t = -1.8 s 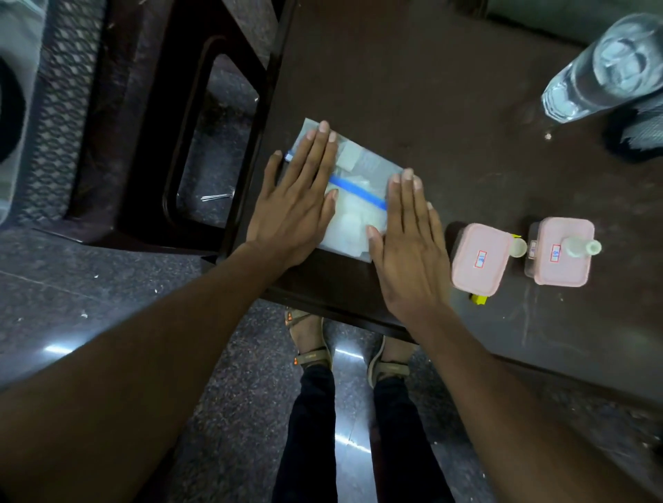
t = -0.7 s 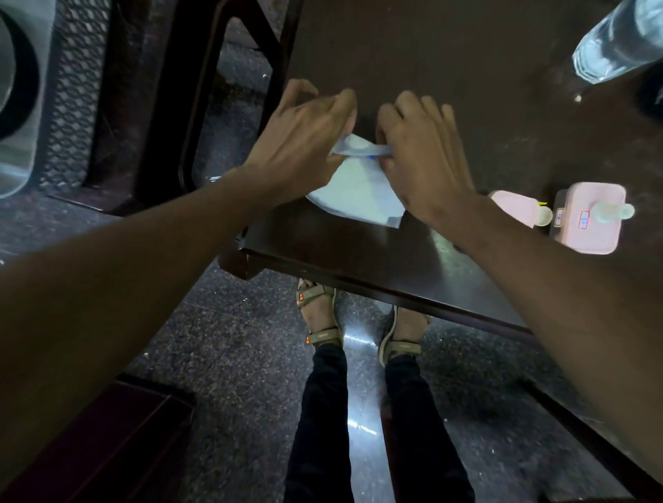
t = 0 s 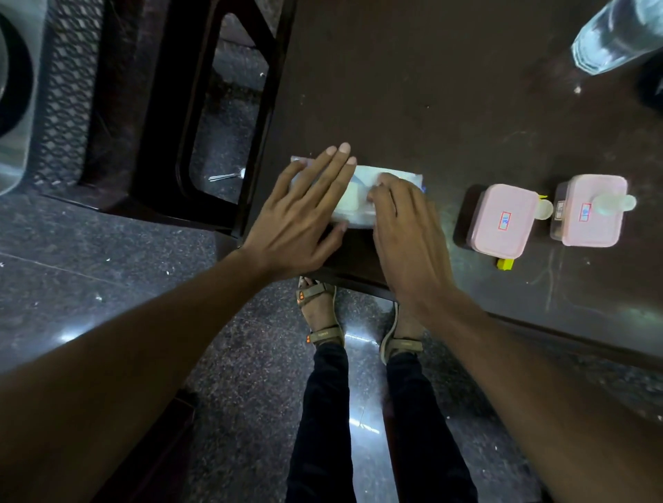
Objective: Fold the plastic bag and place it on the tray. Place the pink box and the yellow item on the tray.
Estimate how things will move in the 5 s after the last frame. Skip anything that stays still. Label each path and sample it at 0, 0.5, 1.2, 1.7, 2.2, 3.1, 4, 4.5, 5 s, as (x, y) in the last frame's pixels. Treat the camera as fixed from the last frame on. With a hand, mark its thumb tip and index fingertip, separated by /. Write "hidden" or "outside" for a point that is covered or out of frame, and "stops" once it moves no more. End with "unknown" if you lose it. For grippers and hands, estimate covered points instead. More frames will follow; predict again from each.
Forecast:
clear zip bag with blue strip: (356, 194) (358, 196) (353, 195) (353, 196) (357, 205) outside (60, 93) (47, 85) (29, 122)
left hand: (339, 213)/(343, 157) (346, 230)/(343, 171) (323, 225)/(306, 170) (317, 215)/(306, 156) (312, 208)/(320, 169) outside (27, 140)/(59, 118) (24, 131)/(47, 121) (347, 112)/(343, 86)
right hand: (387, 223)/(377, 195) (371, 234)/(372, 198) (336, 223)/(349, 171) (399, 194)/(413, 148) (379, 216)/(388, 176) outside (25, 40)/(20, 33) outside (575, 106)/(552, 103)

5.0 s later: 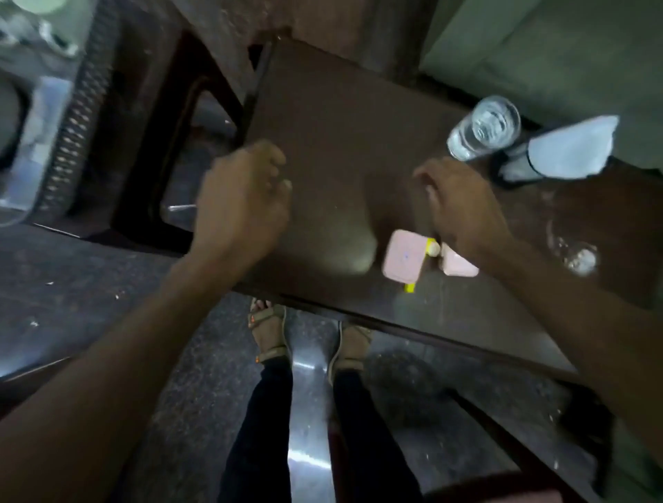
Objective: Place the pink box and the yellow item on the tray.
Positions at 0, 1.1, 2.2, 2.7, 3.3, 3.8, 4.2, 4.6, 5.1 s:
pink lidded box: (405, 256) (364, 212) (44, 71) (42, 71) (37, 78) stops
pink lidded box: (458, 262) (458, 262) (458, 262) (458, 262) (458, 262) (458, 262) (467, 250) (476, 253) (480, 258)
left hand: (286, 184)/(284, 166) (364, 246)/(345, 208) (31, 108)/(2, 74) (26, 111)/(2, 78) (331, 171)/(329, 135) (444, 270)/(443, 240) (472, 270)/(453, 241) (484, 252)/(457, 243) (472, 230)/(447, 239)
right hand: (430, 188)/(421, 182) (401, 220)/(371, 179) (44, 38)/(31, 39) (64, 52)/(27, 38) (402, 192)/(382, 170) (497, 260)/(486, 237) (474, 261)/(473, 228) (497, 251)/(488, 229) (492, 242)/(488, 237)

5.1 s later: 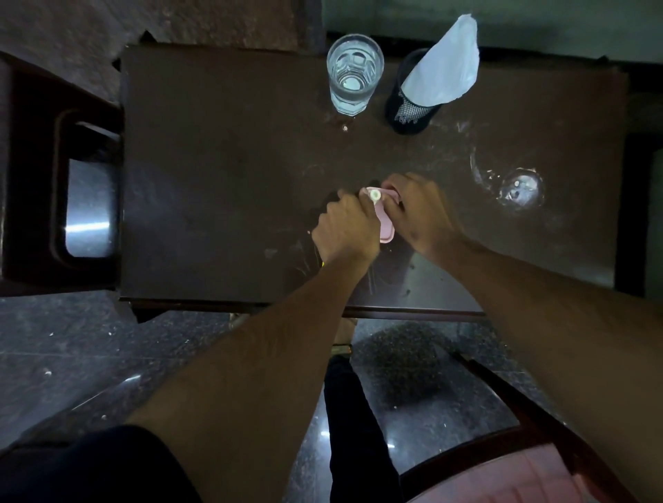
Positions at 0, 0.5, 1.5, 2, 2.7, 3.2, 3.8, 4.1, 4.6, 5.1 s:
pink lidded box: (382, 216) (376, 220) (383, 217) (353, 185) outside outside outside stops
small white stopper: (375, 195) (358, 176) (395, 181) stops
left hand: (362, 189)/(349, 205) (343, 164)/(342, 176) (406, 238)/(366, 230) (350, 219)/(331, 190) outside outside outside (71, 240)/(40, 214) (356, 248)/(352, 218) (353, 239)/(350, 205)
right hand: (387, 196)/(388, 192) (368, 163)/(374, 166) (403, 218)/(389, 185) (376, 196)/(356, 155) outside outside outside (188, 164)/(156, 150) (458, 226)/(437, 203) (439, 221)/(436, 197)

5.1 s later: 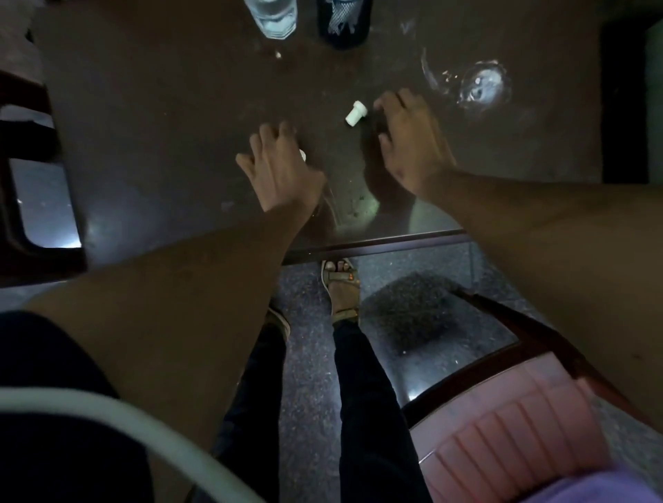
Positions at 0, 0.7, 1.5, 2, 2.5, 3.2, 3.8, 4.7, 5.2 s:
yellow bag clip: (283, 182) (283, 182) (283, 182) (283, 182) (283, 182) (283, 182) (294, 184) (136, 123) outside
small white stopper: (301, 156) (299, 152) (37, 115) outside outside outside outside outside hidden
small white stopper: (356, 113) (357, 128) (170, 91) outside outside outside stops
left hand: (302, 172)/(293, 136) (286, 162)/(295, 144) (22, 128)/(2, 102) outside outside (23, 179)/(15, 168) (306, 202)/(293, 206) (111, 159)/(106, 150) outside
right hand: (390, 135)/(382, 108) (368, 130)/(354, 120) (124, 91)/(113, 84) outside outside outside (305, 168)/(273, 159) (156, 100)/(146, 94) outside

